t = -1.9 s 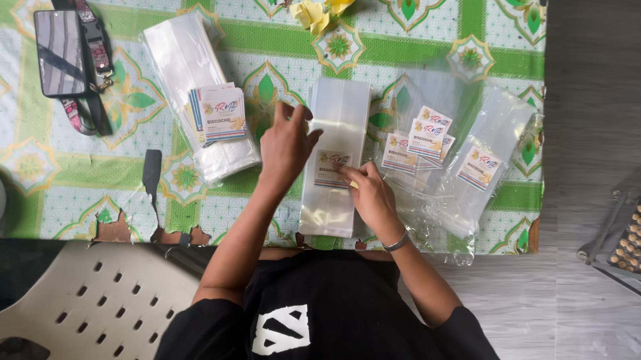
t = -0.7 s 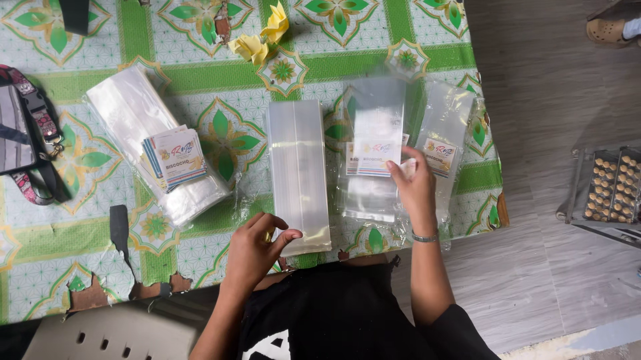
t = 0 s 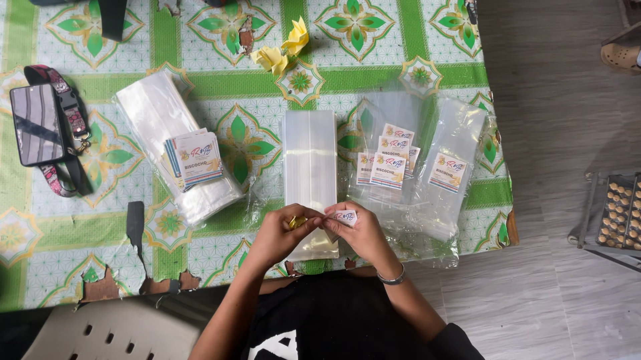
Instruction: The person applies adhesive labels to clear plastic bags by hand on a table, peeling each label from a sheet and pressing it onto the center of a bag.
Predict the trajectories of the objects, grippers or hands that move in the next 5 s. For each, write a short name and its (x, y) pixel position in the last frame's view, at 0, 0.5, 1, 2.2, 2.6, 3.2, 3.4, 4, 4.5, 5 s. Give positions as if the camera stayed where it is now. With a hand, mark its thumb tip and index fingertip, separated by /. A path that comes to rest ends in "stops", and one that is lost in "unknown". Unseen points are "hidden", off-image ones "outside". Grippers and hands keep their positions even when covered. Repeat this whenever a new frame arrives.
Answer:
clear plastic bag: (311, 182) (311, 182) (311, 182) (311, 182) (311, 182) (311, 182) (311, 182) (311, 182) (309, 183) (301, 210)
printed adhesive label: (345, 217) (341, 223) (350, 189) (326, 160) (322, 174) (313, 188) (311, 189) (315, 187) (311, 191) (304, 218)
crumpled yellow backing paper wad: (294, 222) (290, 222) (304, 196) (239, 190) (290, 192) (283, 194) hidden hidden hidden hidden
left hand: (318, 222)/(317, 219) (316, 236)/(316, 232) (317, 198)/(315, 192) (265, 172)/(258, 160) (307, 187)/(302, 184) (297, 191)/(291, 194) (298, 193)/(285, 189) (311, 255)/(313, 249) (311, 261)/(313, 257) (331, 257)/(307, 250)
right hand: (326, 223)/(325, 212) (323, 234)/(324, 229) (327, 192)/(327, 188) (347, 165)/(350, 168) (332, 183)/(336, 181) (323, 195)/(335, 199) (318, 197)/(333, 189) (321, 197)/(323, 171) (328, 207)/(330, 191) (332, 210)/(337, 190)

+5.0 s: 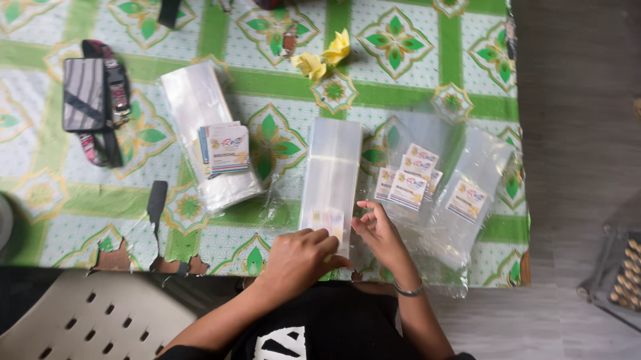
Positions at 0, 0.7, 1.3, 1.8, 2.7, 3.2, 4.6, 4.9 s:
clear plastic bag: (327, 213) (424, 179) (423, 173) stops
printed adhesive label: (327, 222) (421, 185) (420, 180) stops
small bunch of printed labels: hidden hidden hidden hidden (232, 144) (340, 223) (405, 233) (370, 197)
left hand: (347, 265)/(324, 254) (359, 265)/(329, 255) (363, 207)/(359, 192) (261, 165)/(252, 157) (222, 183)/(216, 177) (329, 248)/(333, 222) (354, 167)/(347, 143) (332, 166)/(308, 141)
right hand: (351, 219)/(358, 200) (435, 198)/(442, 188) (369, 203)/(338, 196) (314, 34)/(323, 54) (238, 147)/(245, 141) (350, 206)/(334, 201) (407, 226)/(402, 197) (368, 190)/(358, 166)

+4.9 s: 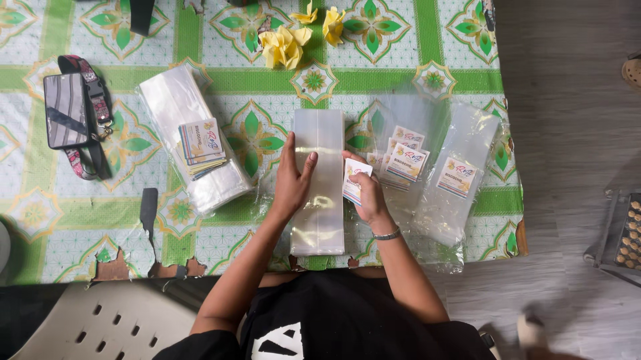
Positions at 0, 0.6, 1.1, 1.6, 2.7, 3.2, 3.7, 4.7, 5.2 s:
printed adhesive label: hidden hidden hidden hidden hidden hidden hidden (344, 191) (326, 165)
small bunch of printed labels: (357, 182) (374, 190) (369, 191) (368, 189) (359, 184) (358, 184) (348, 181) (376, 176) (359, 184)
left hand: (315, 154)/(290, 131) (347, 177)/(348, 172) (348, 189)/(342, 187) (341, 193)/(337, 189) (329, 191)/(327, 191) (331, 193)/(328, 187) (320, 196)/(319, 190) (316, 194)/(314, 189) (327, 187)/(324, 184)
right hand: (354, 176)/(343, 153) (365, 182)/(361, 174) (353, 189)/(352, 181) (348, 187)/(348, 183) (338, 187)/(338, 182) (336, 189)/(337, 183) (329, 187)/(330, 183) (355, 183)/(359, 170) (335, 183)/(350, 175)

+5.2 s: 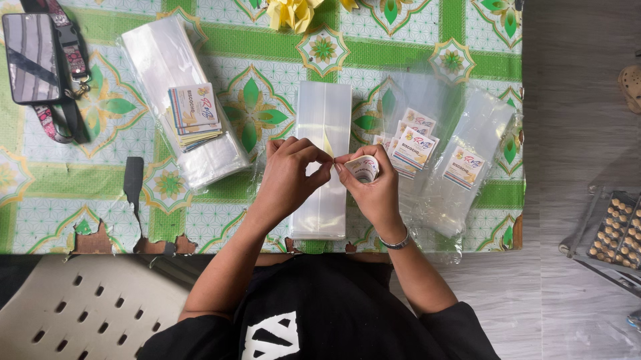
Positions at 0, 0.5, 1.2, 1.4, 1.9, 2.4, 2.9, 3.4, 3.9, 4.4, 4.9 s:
printed adhesive label: (329, 146) (331, 140) (326, 142) (328, 140) (342, 149) (343, 156) (345, 156) (350, 151) (349, 155) (346, 163) (335, 163)
small bunch of printed labels: (363, 168) (350, 171) (356, 176) (352, 175) (350, 173) (359, 172) (357, 172) (366, 170) (365, 172) (367, 173) (375, 173)
left hand: (328, 169)/(325, 166) (327, 168)/(327, 167) (326, 173)/(327, 168) (327, 170)/(326, 165) (326, 175)/(325, 171) (327, 181)/(325, 175) (328, 184)/(325, 178) (330, 180)/(330, 171) (331, 185)/(331, 176) (332, 187)/(332, 179) (275, 156)/(267, 153)
right hand: (337, 166)/(353, 158) (333, 169)/(346, 161) (333, 171)/(348, 161) (332, 169)/(346, 161) (331, 173)/(344, 162) (331, 179)/(349, 167) (333, 180)/(349, 169) (337, 175)/(352, 161) (338, 175)/(354, 162) (342, 183)/(357, 164) (362, 173)/(370, 157)

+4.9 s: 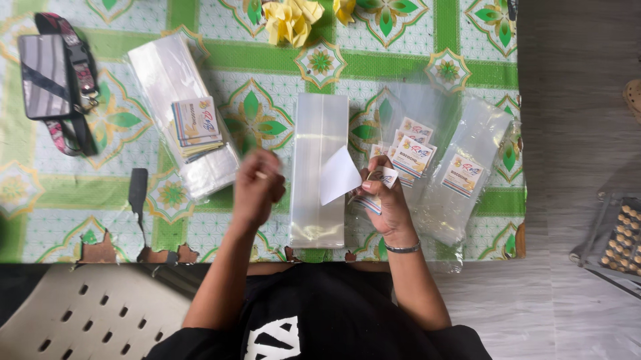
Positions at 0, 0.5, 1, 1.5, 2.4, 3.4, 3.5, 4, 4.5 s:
clear plastic bag: (319, 170) (319, 170) (319, 170) (319, 170) (319, 170) (329, 164) (331, 168) (403, 153) (415, 143)
printed adhesive label: (340, 175) (340, 183) (345, 183) (332, 168) (323, 178) (326, 170) (328, 172) (399, 159) (413, 150)
small bunch of printed labels: (379, 184) (375, 183) (377, 182) (372, 179) hidden (363, 202) (363, 202) (440, 181) (400, 183)
left hand: (282, 168)/(275, 165) (345, 202)/(333, 189) (339, 200)/(327, 189) (315, 181)/(309, 179) (304, 146)/(293, 139) (317, 212)/(325, 199) (320, 218)/(331, 209) (360, 252)/(365, 235) (346, 195)/(347, 183)
right hand: (366, 184)/(374, 169) (357, 179)/(369, 166) (357, 180)/(370, 166) (352, 178)/(364, 168) (334, 187)/(335, 168) (350, 199)/(348, 194) (352, 195)/(352, 186) (414, 177)/(435, 163) (389, 180)/(388, 167)

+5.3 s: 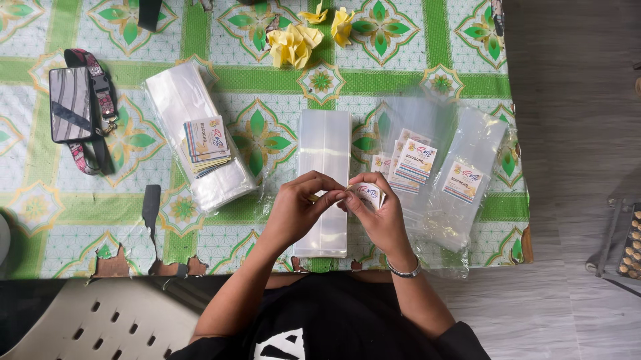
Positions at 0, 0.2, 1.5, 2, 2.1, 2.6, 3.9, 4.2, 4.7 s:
clear plastic bag: (324, 180) (324, 180) (324, 180) (324, 180) (324, 180) (324, 180) (324, 180) (323, 184) (413, 159)
printed adhesive label: hidden hidden (347, 191) (348, 200) (343, 201) (327, 191) (322, 183) (324, 192) (411, 165)
small bunch of printed labels: (368, 195) (365, 195) (361, 199) (380, 193) (376, 198) (362, 194) (372, 202) (366, 209) (441, 186)
yellow label backing paper: (311, 200) (313, 199) (313, 201) (302, 201) (299, 200) (291, 200) hidden hidden hidden
left hand: (343, 195)/(342, 192) (340, 190)/(337, 189) (334, 198)/(329, 188) (334, 217)/(325, 197) (334, 205)/(330, 200) (314, 192)/(309, 193) (326, 227)/(315, 214) (327, 224)/(324, 223) (326, 241)/(345, 230)
right hand: (348, 195)/(350, 183) (347, 194)/(349, 184) (338, 200)/(357, 183) (361, 199)/(374, 177) (357, 199)/(369, 179) (344, 193)/(359, 185) (358, 196)/(361, 190) (355, 201)/(356, 188) (423, 183)/(440, 168)

